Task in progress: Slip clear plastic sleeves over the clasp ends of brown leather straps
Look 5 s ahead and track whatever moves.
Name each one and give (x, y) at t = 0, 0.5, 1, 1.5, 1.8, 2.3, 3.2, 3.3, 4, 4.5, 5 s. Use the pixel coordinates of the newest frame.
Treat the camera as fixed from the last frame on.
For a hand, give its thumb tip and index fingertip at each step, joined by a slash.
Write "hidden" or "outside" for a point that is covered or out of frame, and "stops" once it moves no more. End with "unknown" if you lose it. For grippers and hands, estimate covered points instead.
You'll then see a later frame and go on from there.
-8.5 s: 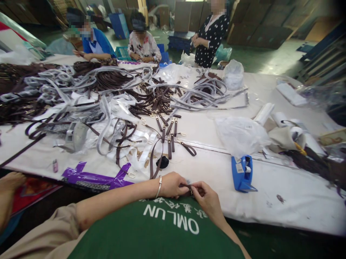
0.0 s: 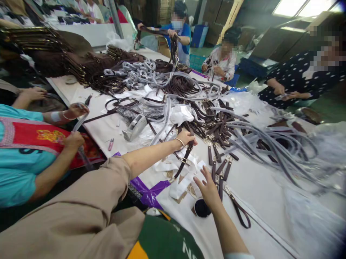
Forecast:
brown leather strap with metal clasps: (185, 157) (188, 162) (200, 166) (168, 163) (169, 164) (173, 150) (209, 208) (216, 216) (229, 228) (230, 230) (232, 245)
clear plastic sleeve: hidden hidden hidden hidden hidden (203, 188) outside outside outside outside outside
left hand: (197, 138)/(196, 140) (181, 152)/(181, 152) (182, 164)/(185, 162) (170, 190)/(165, 189) (172, 177)/(171, 176) (178, 155)/(178, 158) outside/(242, 251) outside outside outside outside
right hand: (196, 176)/(203, 165) (193, 183)/(189, 183) (203, 186)/(202, 185) (203, 209)/(202, 206) (205, 209)/(202, 208) (202, 187)/(202, 190) outside outside outside outside outside

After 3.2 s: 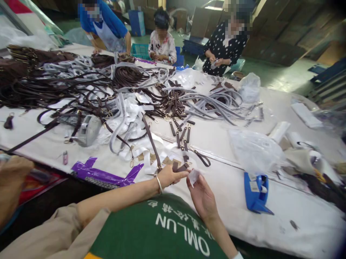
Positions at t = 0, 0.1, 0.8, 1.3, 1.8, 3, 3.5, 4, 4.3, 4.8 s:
brown leather strap with metal clasps: (158, 160) (163, 162) (175, 166) (176, 167) (177, 174) (179, 171) (176, 175) (177, 178) (174, 177) (172, 176)
clear plastic sleeve: (194, 176) (199, 177) (203, 185) (210, 183) (209, 185) (239, 176) (222, 179) (213, 183) (214, 181) (206, 179)
left hand: (189, 173)/(187, 175) (197, 177)/(191, 182) (202, 184)/(195, 185) (190, 187)/(189, 182) (197, 201)/(196, 193) (206, 186)/(204, 183) (204, 190)/(200, 181) (207, 193)/(206, 181) (207, 188)/(205, 190) (204, 185)/(202, 183)
right hand: (201, 176)/(197, 172) (202, 178)/(198, 174) (210, 180)/(202, 178) (215, 177)/(211, 175) (214, 174)/(210, 173) (244, 179)/(240, 176) (223, 182)/(221, 184) (218, 182)/(209, 180) (216, 182)/(214, 188) (210, 185)/(211, 181)

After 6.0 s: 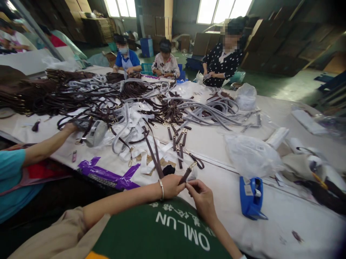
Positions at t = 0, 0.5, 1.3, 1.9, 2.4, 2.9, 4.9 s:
clear plastic sleeve: (191, 176) (192, 173) (188, 169) (190, 173) (185, 172) (194, 175) (192, 182)
left hand: (186, 185)/(182, 188) (187, 180)/(187, 189) (181, 190)/(183, 187) (184, 187)/(183, 187) (183, 193)/(182, 190) (185, 189)/(183, 186) (171, 190)/(174, 188)
right hand: (188, 185)/(188, 186) (194, 182)/(193, 182) (191, 181)/(189, 183) (196, 180)/(194, 184) (191, 183)/(190, 188) (190, 186)/(190, 190) (230, 155)/(232, 153)

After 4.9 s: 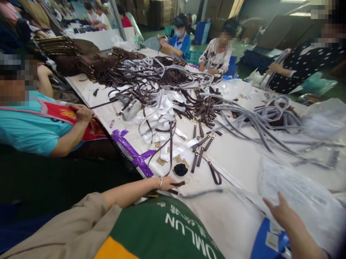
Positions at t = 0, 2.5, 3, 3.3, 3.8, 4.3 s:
brown leather strap with metal clasps: (170, 162) hidden hidden hidden (165, 148) (167, 154)
clear plastic sleeve: hidden hidden hidden hidden (185, 178) (199, 190)

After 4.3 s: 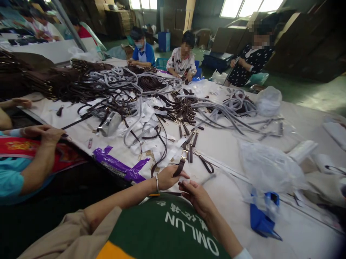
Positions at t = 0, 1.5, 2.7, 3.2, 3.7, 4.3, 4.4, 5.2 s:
clear plastic sleeve: (199, 183) (204, 176) (191, 166) (197, 168) (191, 170) stops
left hand: (180, 178)/(189, 178) (189, 182)/(190, 186) (191, 172)/(189, 180) (185, 175)/(184, 180) (186, 181)/(192, 173) (187, 176)/(188, 175) (186, 176)/(187, 175) (183, 183)/(183, 183)
right hand: (185, 182)/(182, 182) (204, 168)/(203, 172) (195, 171)/(191, 173) (198, 171)/(195, 174) (194, 174)/(192, 181) (189, 176)/(191, 175) (189, 176)/(189, 178) (186, 180)/(186, 183)

